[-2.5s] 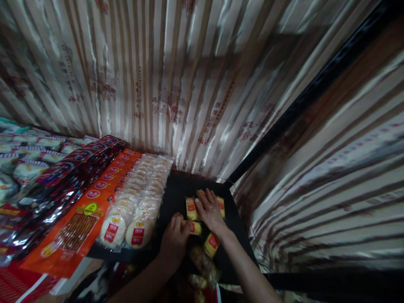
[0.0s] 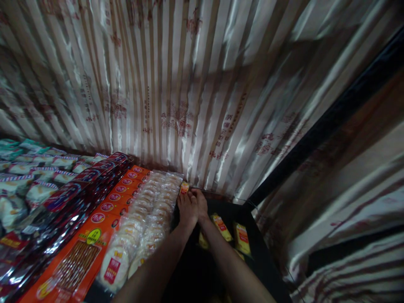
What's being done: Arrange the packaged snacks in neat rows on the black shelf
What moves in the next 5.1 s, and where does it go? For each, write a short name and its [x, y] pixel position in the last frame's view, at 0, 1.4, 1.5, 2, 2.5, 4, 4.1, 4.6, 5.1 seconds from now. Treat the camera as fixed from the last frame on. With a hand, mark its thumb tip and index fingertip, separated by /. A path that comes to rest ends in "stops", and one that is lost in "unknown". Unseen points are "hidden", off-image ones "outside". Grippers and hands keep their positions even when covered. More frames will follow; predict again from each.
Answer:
small yellow snack packet with red label: [222, 227] [200, 199] [200, 198] [194, 191] stops
small yellow snack packet with red label: [203, 240] [203, 240] [203, 240] [203, 240] [203, 240] [189, 209] [188, 204] [182, 197] [182, 198]
left hand: [192, 199]/[195, 195] [195, 209]/[191, 200] [195, 209]/[191, 199] [194, 202]/[196, 196] [195, 203]/[197, 196] [187, 221]/[186, 207] [188, 221]/[187, 205] [187, 218]/[186, 203] [183, 225]/[187, 207]
right hand: [191, 193]/[190, 192] [201, 200]/[205, 192] [201, 199]/[205, 191] [196, 194]/[198, 192] [198, 194]/[199, 192] [192, 213]/[193, 208] [191, 208]/[193, 203] [187, 202]/[186, 202] [199, 211]/[197, 206]

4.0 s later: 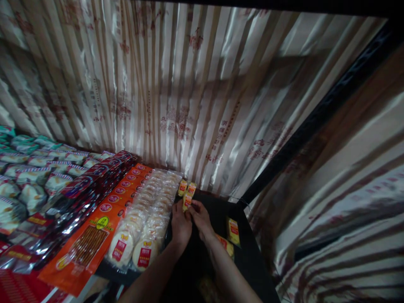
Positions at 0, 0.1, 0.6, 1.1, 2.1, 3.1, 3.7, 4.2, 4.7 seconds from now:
small yellow snack packet with red label: [187, 201] [187, 198] [181, 192] stops
small yellow snack packet with red label: [225, 246] [225, 246] [225, 246] [225, 246] [194, 217] [179, 199] [180, 203] stops
small yellow snack packet with red label: [221, 271] [221, 271] [221, 271] [221, 271] [221, 271] [221, 271] [221, 271] [224, 282] [202, 218]
left hand: [186, 213]/[185, 201] [186, 213]/[186, 199] [185, 210]/[185, 198] [182, 216]/[185, 202] [186, 228]/[188, 213] [183, 220]/[182, 205] [187, 237]/[193, 229] [207, 258]/[212, 255] [194, 224]/[196, 213]
right hand: [190, 206]/[191, 202] [189, 202]/[191, 198] [185, 198]/[185, 197] [197, 205]/[195, 201] [193, 211]/[192, 210] [183, 201]/[183, 197] [205, 220]/[203, 216] [220, 260]/[218, 251] [203, 220]/[202, 215]

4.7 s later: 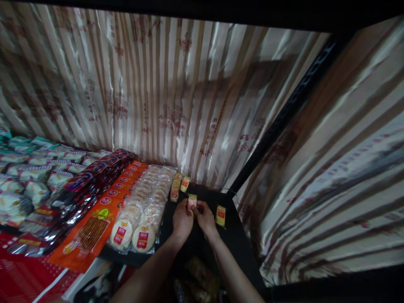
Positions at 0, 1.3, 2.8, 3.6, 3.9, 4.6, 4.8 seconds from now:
small yellow snack packet with red label: [192, 203] [184, 187] stops
small yellow snack packet with red label: hidden hidden [182, 233] [185, 223] [189, 210] [184, 194] [183, 194]
right hand: [195, 207]/[195, 203] [200, 202]/[200, 199] [182, 238]/[183, 228] [191, 226]/[192, 219] [188, 213]/[192, 207] [185, 197]/[188, 196] [185, 197]/[187, 196]

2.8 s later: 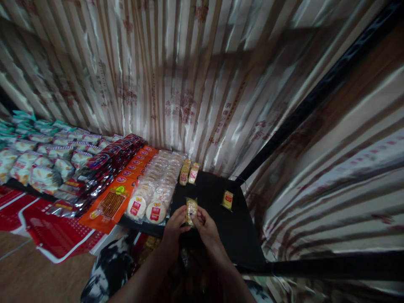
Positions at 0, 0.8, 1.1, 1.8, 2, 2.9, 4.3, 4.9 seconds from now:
small yellow snack packet with red label: [228, 199] [228, 199] [228, 199] [228, 199] [228, 199] [212, 210] [182, 182] [182, 182]
small yellow snack packet with red label: [191, 211] [194, 204] [198, 192] [193, 178] stops
left hand: [186, 213]/[187, 207] [191, 204]/[190, 200] [192, 200]/[192, 192] [193, 189]/[194, 184] [193, 190]/[193, 184] [207, 215]/[205, 210] [182, 193]/[182, 186] [182, 220]/[187, 218]
right hand: [192, 214]/[192, 207] [200, 206]/[201, 200] [197, 194]/[201, 190] [194, 181]/[197, 181] [194, 181]/[196, 181] [211, 213]/[218, 201] [186, 187]/[185, 182] [210, 214]/[203, 211]

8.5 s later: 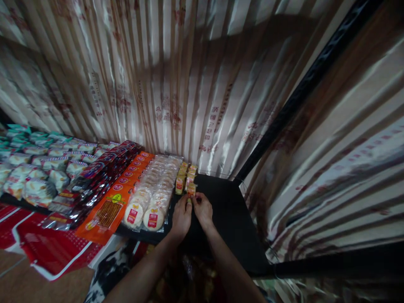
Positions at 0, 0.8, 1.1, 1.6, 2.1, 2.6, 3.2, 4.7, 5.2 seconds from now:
small yellow snack packet with red label: hidden hidden hidden hidden [184, 271] [177, 264] [181, 226] [182, 201] [178, 189]
left hand: [188, 203]/[189, 195] [184, 212]/[189, 207] [180, 274]/[188, 272] outside/[186, 288] [182, 285]/[186, 273] [173, 257]/[173, 254] [179, 233]/[179, 229] [178, 204]/[182, 191] [181, 206]/[181, 196]
right hand: [194, 196]/[194, 197] [195, 205]/[196, 201] [195, 264]/[191, 262] [193, 297]/[187, 288] [190, 269]/[194, 254] [190, 277]/[180, 255] [184, 232]/[184, 224] [181, 210]/[181, 204] [181, 198]/[182, 195]

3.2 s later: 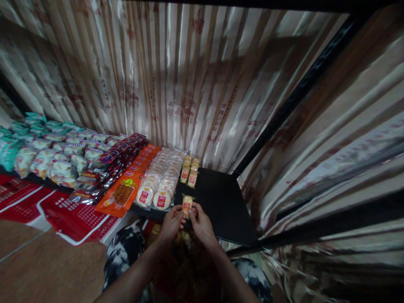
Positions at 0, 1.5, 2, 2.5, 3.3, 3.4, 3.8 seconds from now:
small yellow snack packet with red label: [187, 206] [188, 187] [184, 177] stops
left hand: [186, 211]/[185, 209] [185, 189]/[188, 179] stops
right hand: [190, 210]/[189, 206] [186, 194]/[186, 190] [187, 185]/[187, 182] [189, 189]/[189, 179] [184, 267]/[180, 260] [185, 266]/[179, 264] [191, 257]/[189, 253]

